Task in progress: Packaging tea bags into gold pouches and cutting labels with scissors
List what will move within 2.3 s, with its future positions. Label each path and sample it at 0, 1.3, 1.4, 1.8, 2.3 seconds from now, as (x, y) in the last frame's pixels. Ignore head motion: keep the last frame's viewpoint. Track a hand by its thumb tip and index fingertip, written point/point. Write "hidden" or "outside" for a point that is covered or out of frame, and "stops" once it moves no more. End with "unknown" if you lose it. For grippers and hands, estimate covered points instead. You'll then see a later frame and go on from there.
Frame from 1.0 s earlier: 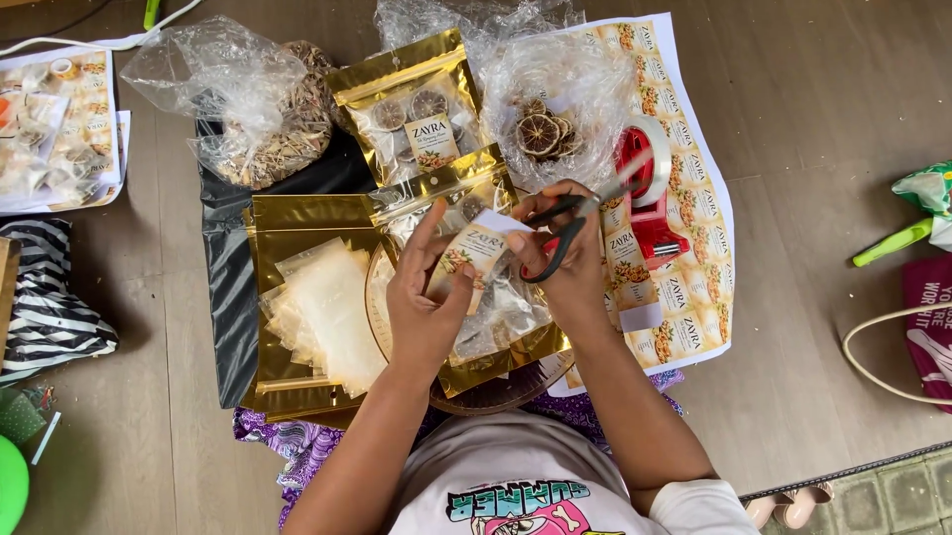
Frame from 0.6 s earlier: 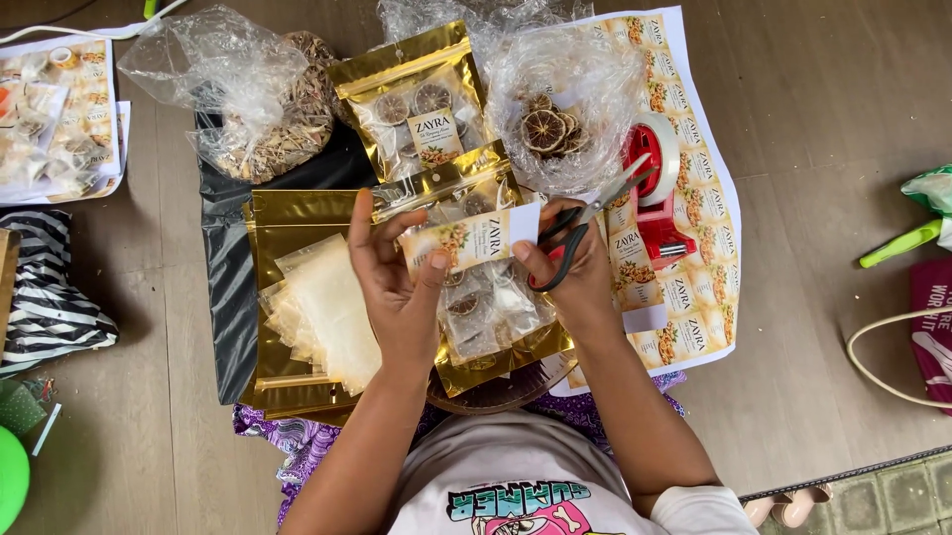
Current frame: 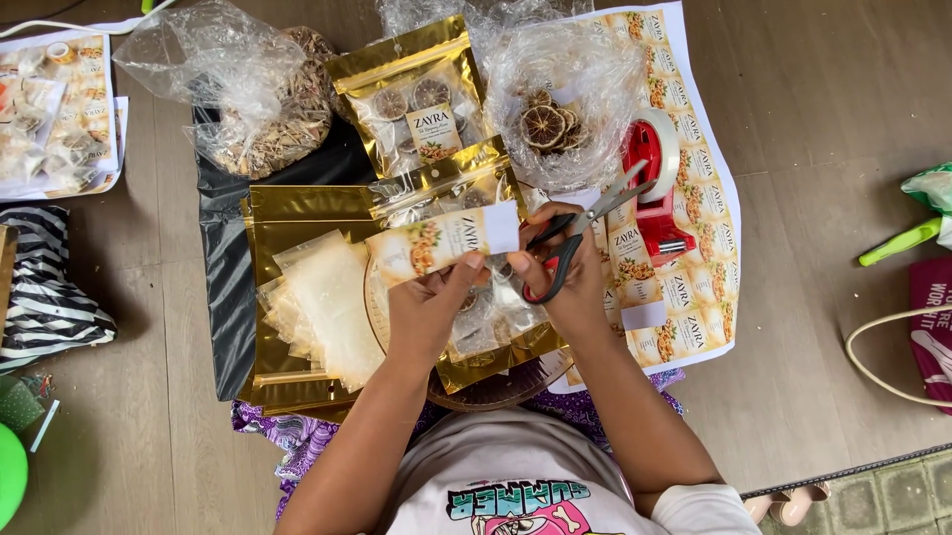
black and red scissors: (583, 223) (500, 300) (501, 300) (501, 301) (496, 295)
Zayra paper label strip: (443, 242) (446, 263) stops
left hand: (482, 262)/(473, 248) (484, 288)/(480, 272) (478, 289)/(476, 272) stops
right hand: (516, 250)/(539, 225) (480, 341)/(488, 314) (480, 341)/(489, 314) (480, 341)/(485, 311) (474, 329)/(483, 311)

